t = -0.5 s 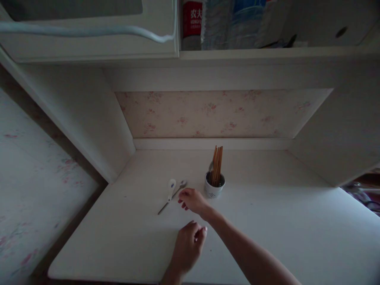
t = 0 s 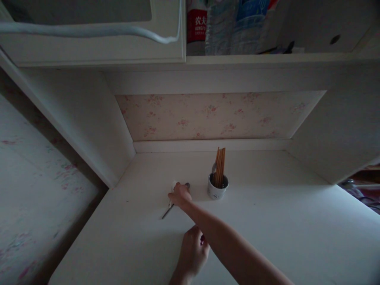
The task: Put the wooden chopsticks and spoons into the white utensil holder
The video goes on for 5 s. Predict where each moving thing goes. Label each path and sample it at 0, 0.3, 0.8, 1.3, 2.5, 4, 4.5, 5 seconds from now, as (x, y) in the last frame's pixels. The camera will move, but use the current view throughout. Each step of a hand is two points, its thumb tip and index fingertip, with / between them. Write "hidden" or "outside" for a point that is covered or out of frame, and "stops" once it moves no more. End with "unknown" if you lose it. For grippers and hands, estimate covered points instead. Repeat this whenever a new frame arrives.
white ceramic spoon: (173, 191) (168, 193) (203, 201) (232, 173) (218, 183) (222, 183) (222, 183) hidden
long metal spoon: (175, 203) (175, 203) (175, 203) (175, 203) (175, 203) (194, 201) (220, 167) (223, 171)
left hand: (205, 238)/(210, 240) (205, 238)/(210, 241) (212, 234)/(211, 246) (214, 235)/(212, 247) (214, 234)/(212, 246) (196, 204)/(194, 204) (223, 168)/(220, 168) (226, 175)/(224, 178)
right hand: (169, 192)/(173, 190) (169, 200)/(172, 194) (202, 205)/(203, 213) (230, 175)/(227, 178) (221, 180)/(217, 182) (238, 222)/(232, 224) stops

